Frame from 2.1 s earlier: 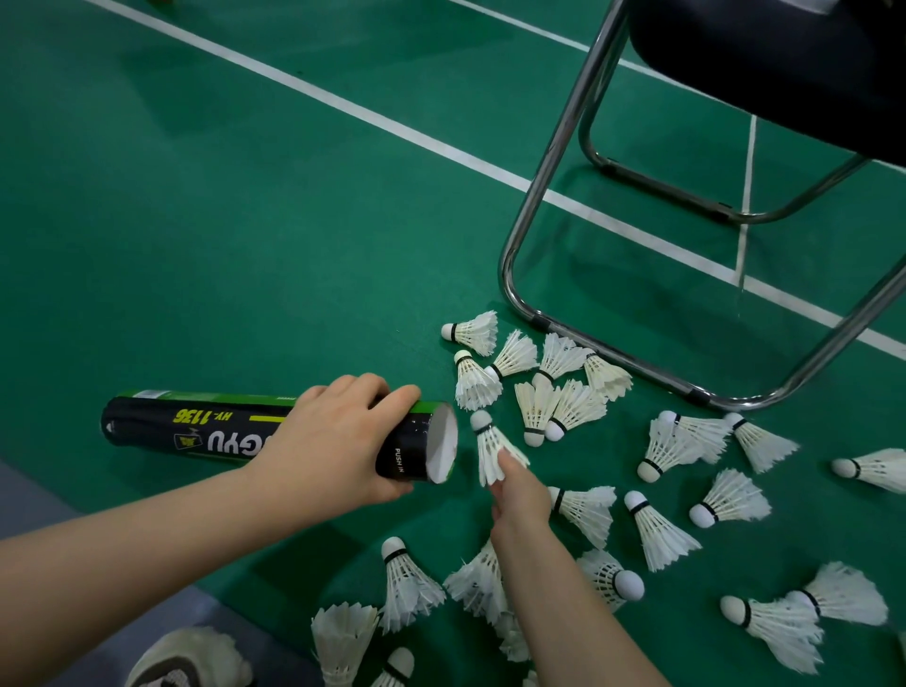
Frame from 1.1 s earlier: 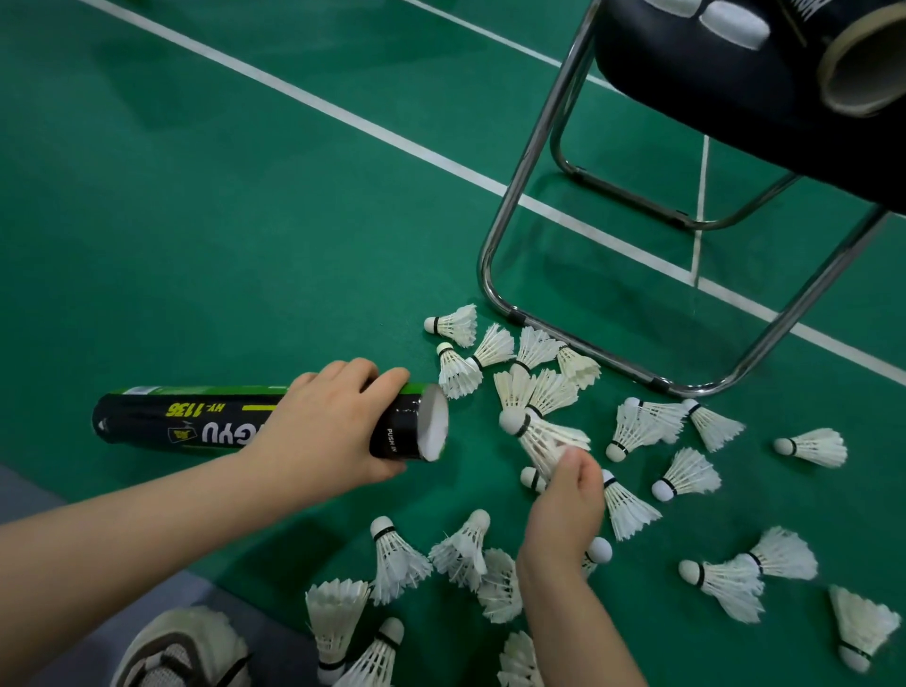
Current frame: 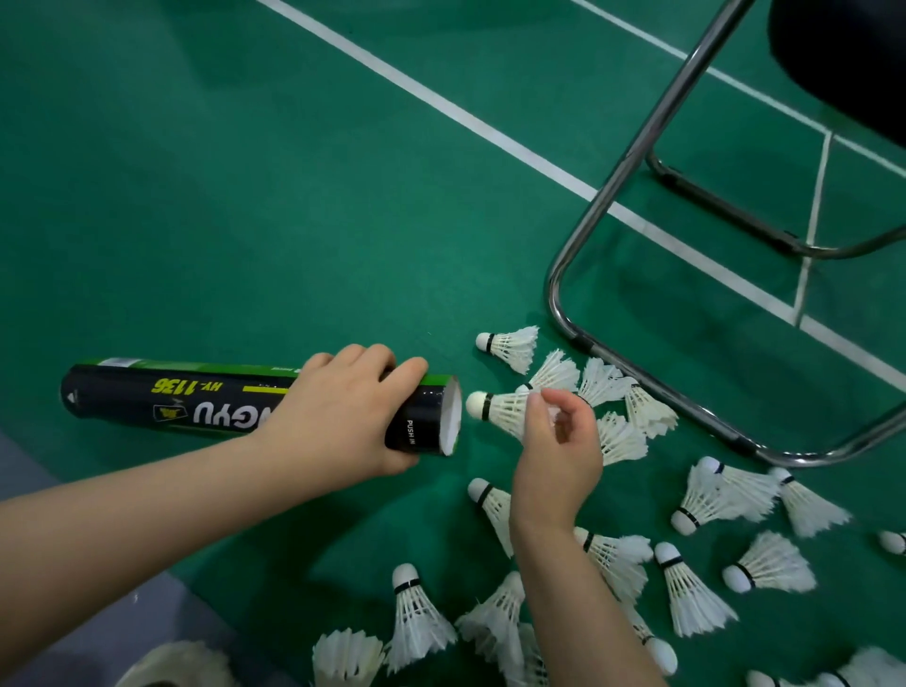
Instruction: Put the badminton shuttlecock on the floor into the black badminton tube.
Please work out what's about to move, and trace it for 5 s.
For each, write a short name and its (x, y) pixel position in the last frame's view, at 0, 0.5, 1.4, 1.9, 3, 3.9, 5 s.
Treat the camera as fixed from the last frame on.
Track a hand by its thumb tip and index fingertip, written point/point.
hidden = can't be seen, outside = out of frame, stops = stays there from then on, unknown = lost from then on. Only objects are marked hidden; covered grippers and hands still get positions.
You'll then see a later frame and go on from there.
black shuttlecock tube with white rim: (259, 402) (263, 426) (266, 420) (283, 406) (258, 500) (275, 531) (285, 524)
white feather shuttlecock: (507, 411) (478, 454) hidden hidden hidden hidden hidden
white feather shuttlecock: (495, 619) (495, 619) (495, 619) (495, 619) (495, 619) (495, 619) (564, 580)
left hand: (404, 466)/(407, 376) (415, 488)/(416, 397) (385, 503)/(403, 405) (411, 465)/(410, 389) (429, 565)/(423, 479) (470, 602)/(484, 487) (475, 605)/(487, 489)
right hand: (537, 395)/(537, 392) (436, 468)/(418, 453) (579, 367)/(598, 348) (551, 364)/(550, 372) (394, 553)/(383, 546) (513, 642)/(538, 598) (613, 575)/(580, 629)

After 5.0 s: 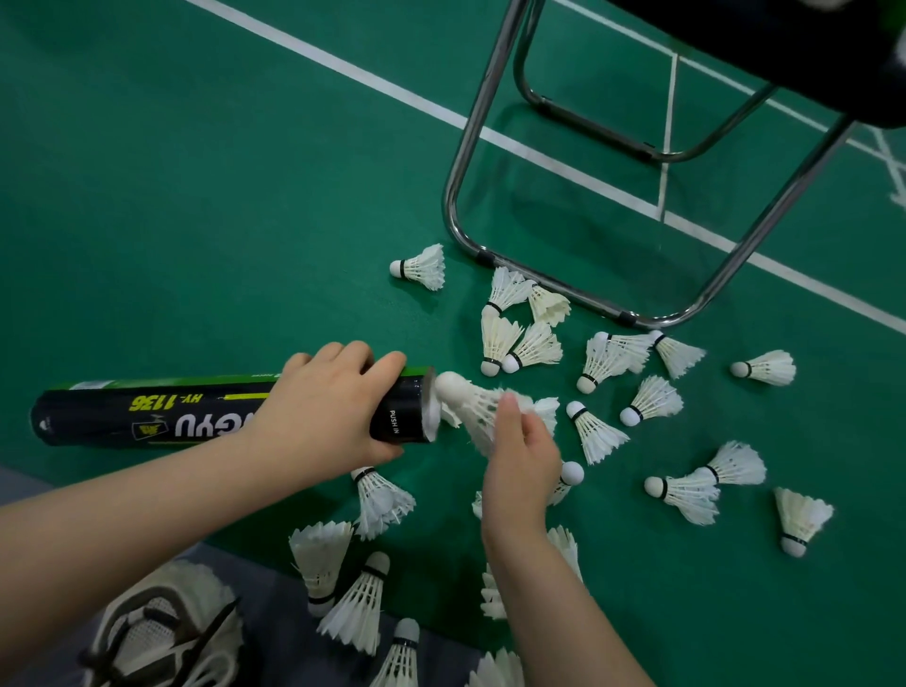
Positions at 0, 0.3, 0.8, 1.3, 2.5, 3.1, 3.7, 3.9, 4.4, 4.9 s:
black shuttlecock tube with white rim: (234, 409) (226, 407) (245, 413) (302, 413) (351, 361) (453, 245) (467, 251) (463, 249) (466, 258) (398, 266)
white feather shuttlecock: (474, 407) (435, 378) hidden hidden hidden hidden hidden hidden hidden hidden
white feather shuttlecock: (507, 289) (507, 289) (507, 289) (507, 289) (507, 289) (507, 289) (497, 289) (498, 278) (510, 240) hidden
left hand: (410, 443)/(405, 358) (398, 442)/(387, 365) (395, 478)/(399, 397) (441, 487)/(438, 410) (469, 429)/(469, 370) (458, 281)/(447, 216) (472, 279)/(468, 202) (471, 278)/(461, 214) (473, 288)/(466, 226) (535, 325)/(551, 232)
right hand: (509, 393)/(489, 435) (421, 387)/(411, 438) (369, 406)/(372, 427) (542, 413)/(574, 400) (460, 394)/(444, 400) (543, 252)/(527, 281) (499, 283)/(516, 271) (519, 262)/(513, 275) (524, 236)/(511, 252) (506, 315)/(497, 301)

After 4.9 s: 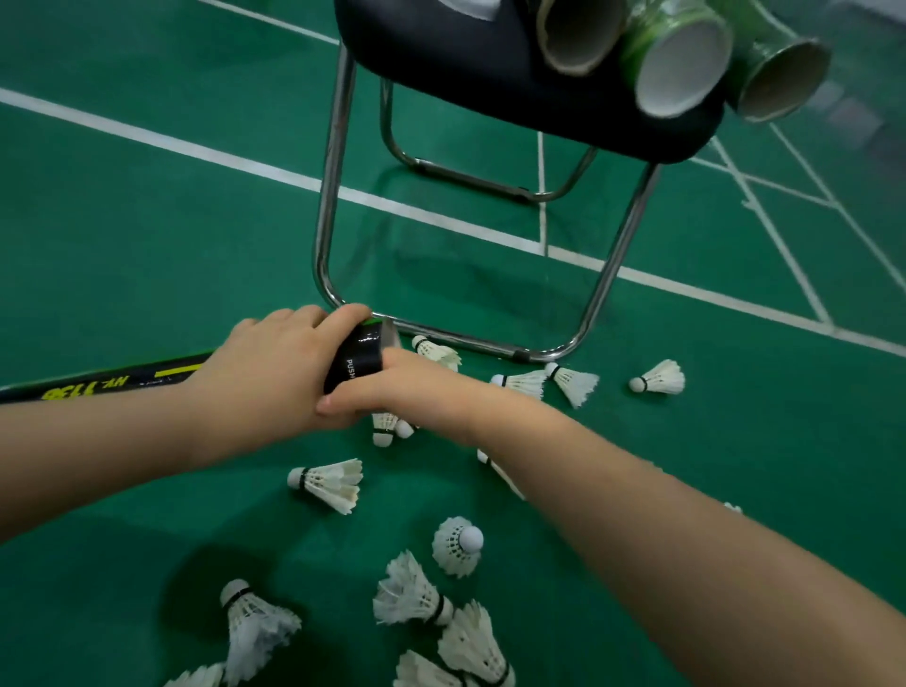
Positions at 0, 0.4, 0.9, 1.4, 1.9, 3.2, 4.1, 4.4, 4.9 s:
black shuttlecock tube with white rim: (184, 375) (488, 344) (586, 412) (525, 443) (516, 441) (451, 471) (499, 503) (488, 502) (474, 486)
white feather shuttlecock: (644, 486) (644, 486) (644, 486) (644, 486) (670, 466) hidden hidden hidden hidden
white feather shuttlecock: (457, 545) (457, 545) (457, 545) (457, 545) (457, 545) (457, 545) (457, 545) (495, 543) (632, 581)
left hand: (368, 404)/(370, 305) (500, 384)/(492, 295) (596, 445)/(591, 367) (644, 498)/(640, 427) (630, 496)/(622, 427) (591, 495)/(577, 401) (521, 546)/(491, 445) (508, 543)/(480, 443) (497, 526)/(465, 433)
right hand: (318, 406)/(310, 391) (556, 307)/(538, 329) (654, 393)/(639, 400) (663, 491)/(677, 477) (690, 454)/(693, 469) (671, 453)/(653, 474) (469, 550)/(470, 501) (474, 524)/(479, 528) (523, 499)/(523, 479)

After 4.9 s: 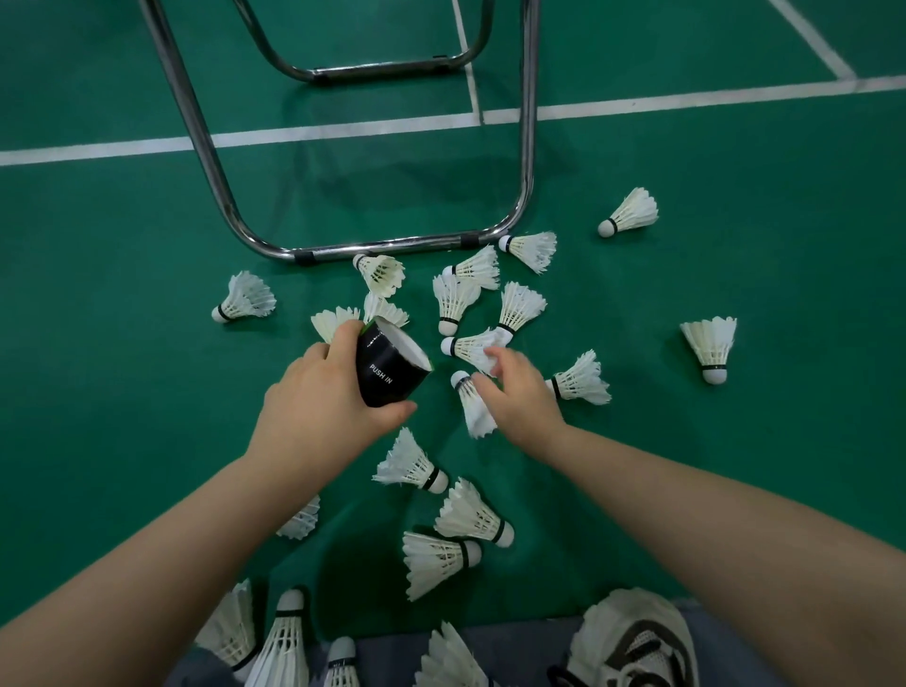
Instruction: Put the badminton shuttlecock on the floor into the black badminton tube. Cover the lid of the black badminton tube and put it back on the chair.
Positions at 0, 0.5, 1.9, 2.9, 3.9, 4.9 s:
black shuttlecock tube with white rim: (385, 368) (361, 380) (297, 467) (394, 423) (356, 414) (104, 163)
white feather shuttlecock: (411, 463) (399, 482) hidden hidden hidden hidden
white feather shuttlecock: (580, 380) (580, 380) (580, 380) (587, 354) hidden hidden
left hand: (415, 398)/(364, 322) (389, 414)/(337, 340) (483, 424)/(462, 341) (534, 408)/(500, 349) (472, 282)/(428, 223) outside
right hand: (475, 373)/(477, 355) (397, 460)/(390, 460) (448, 449)/(440, 444) (591, 347)/(598, 366) (406, 226)/(427, 263) outside

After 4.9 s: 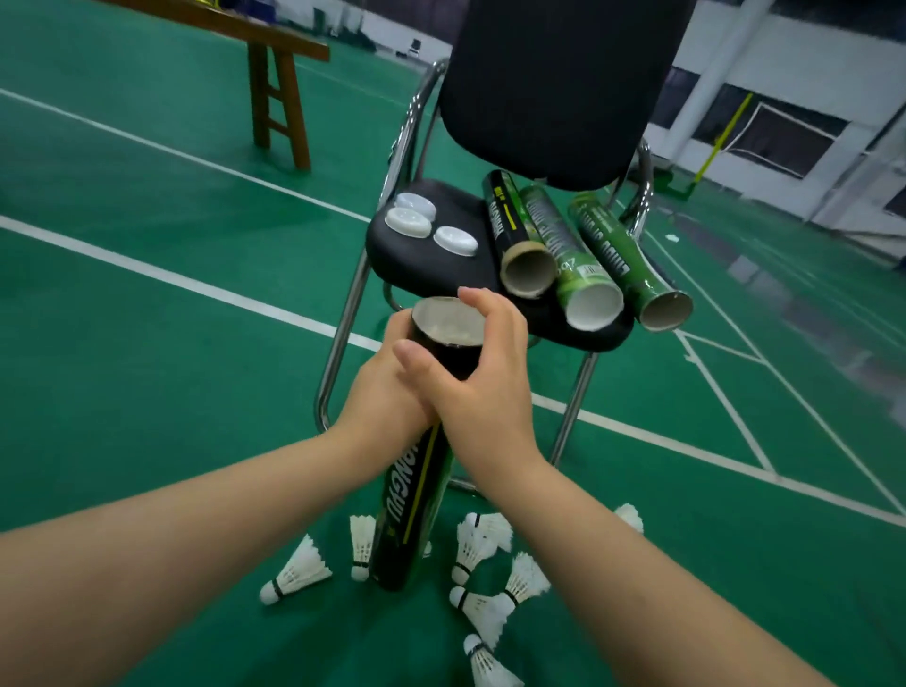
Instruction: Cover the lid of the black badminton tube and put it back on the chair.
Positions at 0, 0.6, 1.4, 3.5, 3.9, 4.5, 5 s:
black shuttlecock tube with white rim: (418, 467) (350, 372) (330, 373) (445, 673) (439, 668) (473, 670) (641, 268)
white plastic tube lid: (456, 239) (456, 239) (431, 240) (476, 527) (472, 530) (566, 601) outside
left hand: (461, 362)/(446, 323) (402, 249)/(362, 210) (399, 270)/(359, 226) (507, 566)/(501, 497) (488, 572)/(488, 498) outside/(578, 546) (749, 385)/outside
right hand: (394, 344)/(448, 289) (369, 188)/(378, 189) (429, 233)/(434, 230) (446, 528)/(459, 437) (446, 532)/(453, 448) outside/(535, 550) (792, 369)/outside

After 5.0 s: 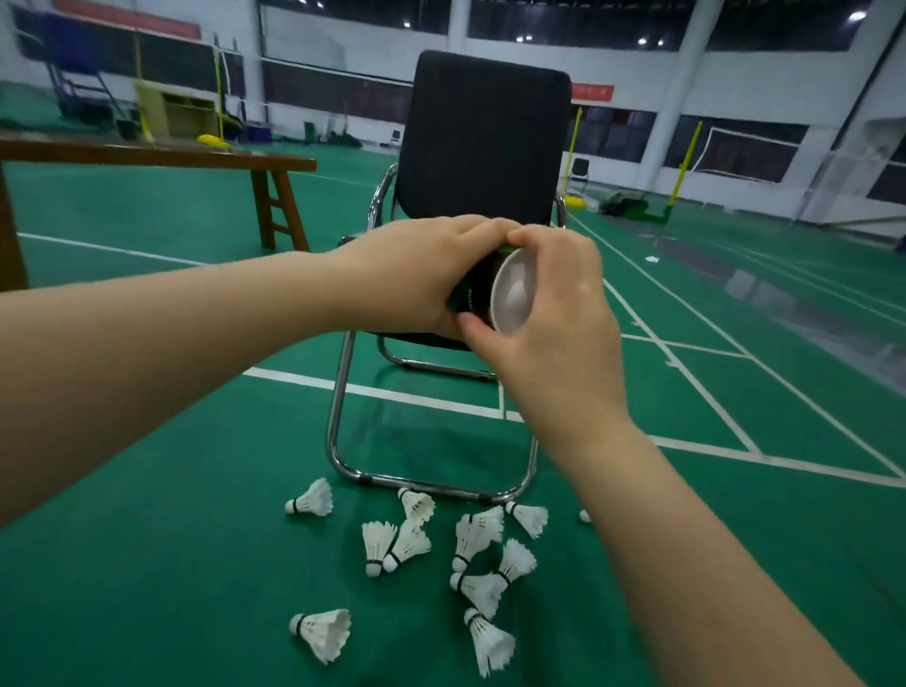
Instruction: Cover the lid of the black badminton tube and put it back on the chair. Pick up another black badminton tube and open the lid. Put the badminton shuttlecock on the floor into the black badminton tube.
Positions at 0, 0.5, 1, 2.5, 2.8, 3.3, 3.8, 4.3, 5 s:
black shuttlecock tube with white rim: (481, 288) (516, 249) (534, 281) (512, 281) (512, 281) (512, 281) (512, 281) (512, 281) hidden
black shuttlecock tube with brown cardboard rim: (454, 276) (454, 276) (454, 276) (441, 268) (446, 248) (456, 198) (400, 457) (298, 564) (224, 540)
white plastic tube lid: (514, 290) (555, 280) (553, 328) (534, 318) (534, 318) (534, 318) (534, 318) (534, 318) hidden
left hand: (484, 329)/(529, 231) (535, 290)/(568, 240) (535, 324)/(571, 287) (422, 344)/(434, 270) (448, 322)/(455, 242) (478, 259)/(493, 165) (433, 484)/(441, 403) (350, 550)/(343, 480) (290, 530)/(292, 486)
right hand: (463, 313)/(505, 243) (529, 287)/(561, 249) (537, 328)/(564, 299) (443, 322)/(445, 291) (445, 322)/(458, 277) (435, 293)/(467, 209) (392, 443)/(415, 362) (304, 489)/(336, 438) (280, 472)/(301, 448)

